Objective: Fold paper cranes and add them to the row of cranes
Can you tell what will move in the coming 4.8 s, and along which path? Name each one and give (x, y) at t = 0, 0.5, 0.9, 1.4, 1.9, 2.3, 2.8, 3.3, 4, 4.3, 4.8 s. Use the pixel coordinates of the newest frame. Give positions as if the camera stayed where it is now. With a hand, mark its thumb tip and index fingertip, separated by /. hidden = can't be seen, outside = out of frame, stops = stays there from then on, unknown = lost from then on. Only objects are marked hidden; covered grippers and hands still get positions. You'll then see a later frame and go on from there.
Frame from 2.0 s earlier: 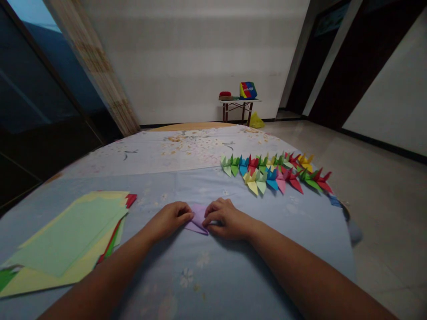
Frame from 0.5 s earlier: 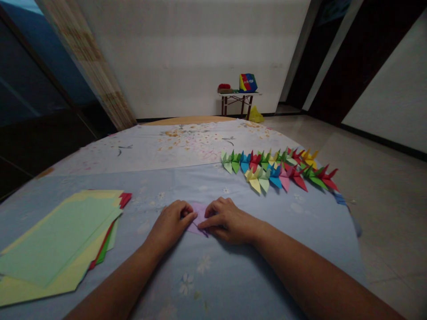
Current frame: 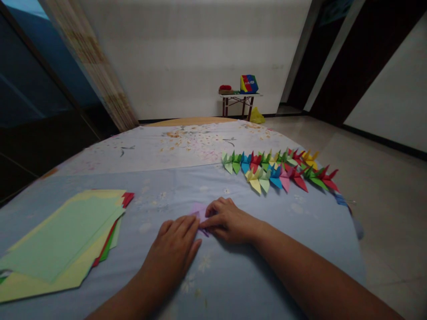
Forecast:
left hand: (197, 241)/(201, 224) (196, 241)/(200, 223) (195, 239)/(200, 223) (193, 246)/(201, 224) (190, 255)/(205, 233) (191, 255)/(205, 234) (189, 251)/(205, 234) (187, 253)/(205, 235) (186, 253)/(204, 236) (184, 255)/(204, 237) (183, 251)/(200, 227)
right hand: (209, 232)/(199, 229) (209, 233)/(198, 228) (209, 233)/(198, 229) (210, 232)/(200, 229) (210, 232)/(200, 228) (210, 233)/(200, 228) (210, 232)/(199, 228) (210, 232)/(199, 227) (208, 236)/(195, 231) (211, 235)/(199, 235) (217, 229)/(202, 226)

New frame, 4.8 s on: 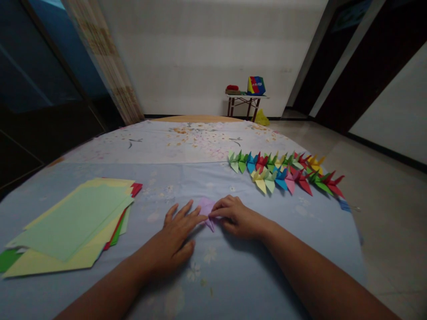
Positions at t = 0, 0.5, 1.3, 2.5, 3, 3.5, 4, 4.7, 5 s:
left hand: (190, 241)/(207, 221) (194, 245)/(210, 223) (195, 240)/(207, 218) (199, 241)/(207, 219) (199, 240)/(209, 219) (200, 239)/(208, 218) (198, 234)/(207, 217) (196, 243)/(212, 226) (193, 249)/(213, 227)

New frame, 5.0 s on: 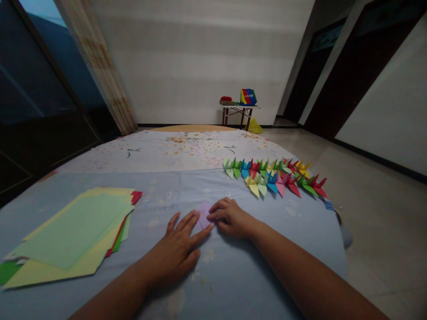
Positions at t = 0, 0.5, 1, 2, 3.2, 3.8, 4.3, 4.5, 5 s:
purple origami paper: (204, 217) (203, 216) (205, 215) (204, 217) (205, 215) (215, 212) (202, 212) (204, 213) (205, 216)
left hand: (193, 251)/(210, 229) (194, 247)/(211, 229) (191, 238)/(207, 220) (195, 232)/(204, 216) (192, 225)/(196, 209) (202, 206)/(204, 199) (199, 204)/(202, 206) (202, 206)/(202, 208) (203, 208)/(205, 205)
right hand: (218, 223)/(207, 220) (219, 223)/(206, 220) (217, 222)/(205, 218) (215, 214)/(209, 204) (214, 214)/(216, 207) (221, 208)/(223, 201) (206, 208)/(208, 203) stops

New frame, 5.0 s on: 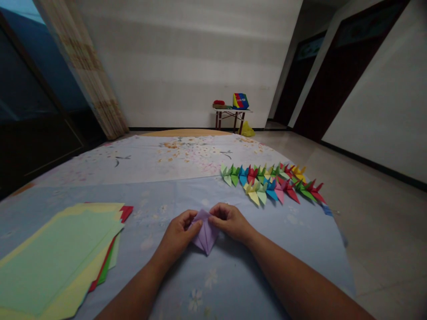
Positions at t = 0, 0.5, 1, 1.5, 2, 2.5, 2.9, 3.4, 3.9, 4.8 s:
right hand: (209, 220)/(210, 218) (209, 222)/(209, 220) (206, 224)/(211, 222) (211, 220)/(209, 214) (210, 222)/(210, 222) (211, 217)/(210, 218) (210, 220)/(211, 222) (217, 209)/(215, 213) (213, 219)/(215, 221) (213, 221)/(214, 224)

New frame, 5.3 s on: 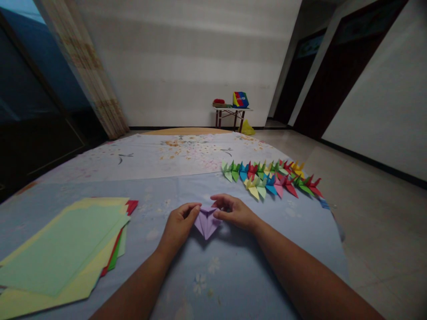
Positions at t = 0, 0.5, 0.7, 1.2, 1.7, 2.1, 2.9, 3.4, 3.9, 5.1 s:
left hand: (203, 208)/(203, 206) (210, 217)/(211, 209) (213, 218)/(213, 211) (211, 219)/(212, 209) (207, 216)/(206, 204) (206, 213)/(198, 203) (207, 210)/(204, 200) (205, 213)/(202, 200) (206, 223)/(211, 220) (207, 241)/(213, 225)
right hand: (214, 216)/(210, 201) (214, 209)/(212, 210) (213, 210)/(212, 211) (214, 210)/(212, 212) (215, 209)/(213, 211) (216, 205)/(214, 209) (215, 213)/(209, 201) (215, 215)/(209, 210) (225, 223)/(215, 222) (213, 223)/(216, 220)

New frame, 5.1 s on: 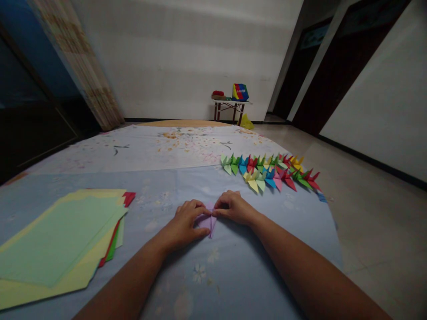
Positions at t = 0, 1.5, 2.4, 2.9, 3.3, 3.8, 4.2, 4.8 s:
left hand: (206, 232)/(213, 217) (211, 231)/(213, 225) (212, 230)/(213, 226) (211, 233)/(215, 221) stops
right hand: (212, 215)/(215, 212) (212, 215)/(215, 211) (212, 215)/(215, 211) (212, 213)/(216, 209) (212, 214)/(215, 209) (214, 210)/(216, 209) (219, 204)/(221, 204) (214, 221)/(217, 206)

